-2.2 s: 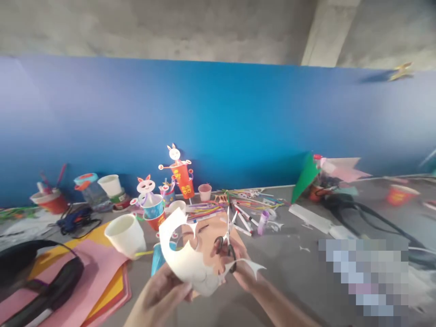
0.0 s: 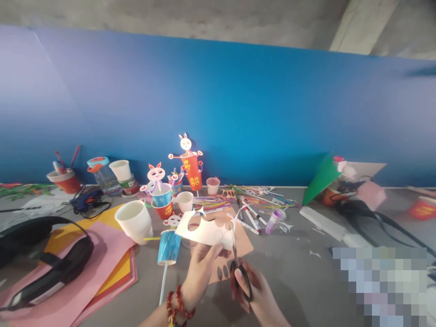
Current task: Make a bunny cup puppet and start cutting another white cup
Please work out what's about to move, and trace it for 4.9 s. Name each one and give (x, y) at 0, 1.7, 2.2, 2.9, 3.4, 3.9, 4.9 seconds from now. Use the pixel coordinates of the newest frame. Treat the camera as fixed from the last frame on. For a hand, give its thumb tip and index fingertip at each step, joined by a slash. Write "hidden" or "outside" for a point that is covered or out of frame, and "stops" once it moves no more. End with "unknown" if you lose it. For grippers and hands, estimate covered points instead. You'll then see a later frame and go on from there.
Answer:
black-handled scissors: (238, 265) hidden (244, 271) (248, 273) (251, 275) (254, 278) hidden
white paper sheet with cut-out holes: (208, 233) (205, 232) (211, 234) (214, 233) (215, 233) (217, 230) (220, 224)

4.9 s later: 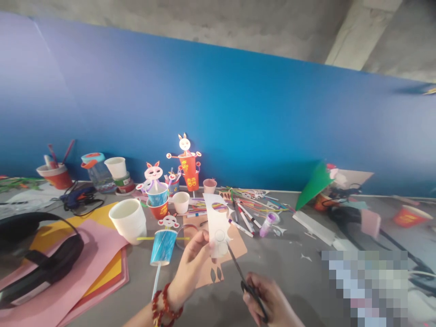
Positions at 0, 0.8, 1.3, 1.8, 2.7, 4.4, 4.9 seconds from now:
black-handled scissors: hidden (239, 282) (241, 281) (244, 282) (250, 282) (244, 282) (244, 281)
white paper sheet with cut-out holes: (217, 225) (217, 223) (217, 225) (220, 225) (229, 224) (240, 241) (239, 243)
left hand: (215, 242)/(213, 246) (219, 249)/(222, 251) (218, 248)/(221, 251) (219, 249)/(220, 254) (220, 249)/(219, 258) (226, 251)/(226, 256) (225, 251)/(226, 254)

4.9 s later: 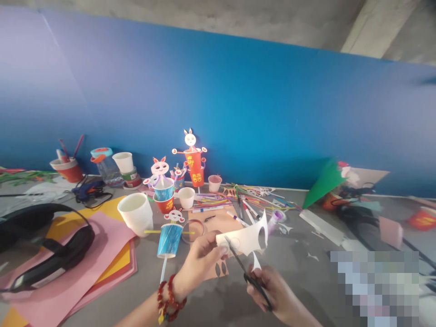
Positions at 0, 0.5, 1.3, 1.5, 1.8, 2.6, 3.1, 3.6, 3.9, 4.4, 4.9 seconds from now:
black-handled scissors: (249, 276) (248, 275) (242, 285) (246, 278) (246, 275) (243, 271) (242, 272) (242, 272) (242, 272) (242, 272) hidden
white paper sheet with cut-out holes: (244, 239) (253, 245) (235, 234) (239, 242) (250, 252) (252, 251) (250, 249) (247, 249) (252, 250) stops
left hand: (230, 247)/(231, 249) (229, 244)/(228, 249) (220, 234)/(218, 241) (224, 239)/(222, 246) (230, 248)/(226, 255) (229, 246)/(226, 252) (228, 247)/(227, 255) (229, 246)/(227, 254) (228, 247)/(227, 255) (229, 246)/(228, 254) (230, 245)/(227, 252)
right hand: (244, 281)/(256, 291) (247, 272)/(255, 287) (242, 293)/(245, 305) (243, 286)/(248, 297) (243, 282)/(250, 291) (237, 279)/(249, 287) (235, 281)/(248, 288) (234, 279)/(247, 287) (237, 281)/(248, 288) (243, 279)/(247, 289) unknown

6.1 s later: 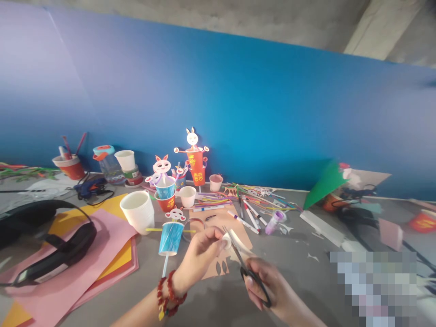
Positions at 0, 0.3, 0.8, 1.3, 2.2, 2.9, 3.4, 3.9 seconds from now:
right hand: (247, 276)/(254, 285) (247, 277)/(256, 287) (247, 277)/(255, 287) (248, 278)/(255, 289) (239, 277)/(252, 287) (244, 275)/(256, 286) (237, 275)/(254, 284) (242, 274)/(250, 286)

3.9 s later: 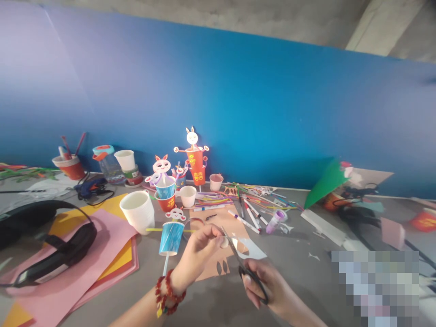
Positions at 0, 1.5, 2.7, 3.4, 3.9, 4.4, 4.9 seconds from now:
black-handled scissors: (244, 269) (245, 269) (273, 255) (249, 251) (248, 258) (265, 268) (269, 250)
white paper sheet with cut-out holes: (249, 249) (249, 249) (249, 249) (249, 249) (247, 268) (251, 259) (260, 287)
small white paper cutout: (224, 242) (223, 243) (220, 244) (224, 236) (227, 231) hidden hidden
left hand: (225, 236)/(223, 243) (227, 238)/(221, 244) (221, 242)/(221, 246) (208, 243)/(212, 246) (225, 252)/(228, 258) (227, 240)/(229, 252) (226, 244)/(236, 240)
right hand: (243, 274)/(251, 286) (244, 277)/(254, 286) (260, 262)/(265, 259) (254, 265)/(249, 252) (255, 272)/(248, 252) (267, 271)/(263, 264) (255, 265)/(259, 259)

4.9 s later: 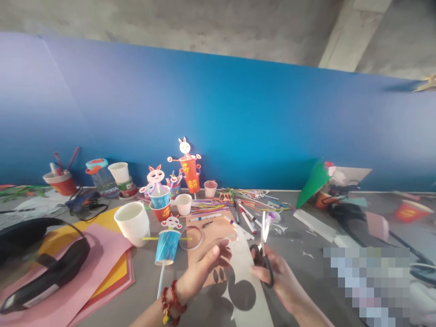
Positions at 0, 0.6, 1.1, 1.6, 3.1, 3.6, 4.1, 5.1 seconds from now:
black-handled scissors: (262, 252) (252, 268) (327, 238) hidden (240, 279) (241, 279) (242, 278) (247, 279)
white paper sheet with cut-out holes: (244, 277) (241, 296) (248, 260) (224, 226) (224, 231) (225, 231) (227, 232) (237, 229)
left hand: (220, 248)/(231, 245) (228, 281)/(230, 268) (230, 275)/(223, 271) (221, 246)/(216, 247) (225, 252)/(218, 251) (225, 251)/(218, 251) (225, 253)/(217, 251) (223, 255)/(218, 253)
right hand: (250, 268)/(254, 261) (252, 293)/(251, 279) (297, 237)/(298, 237) unknown

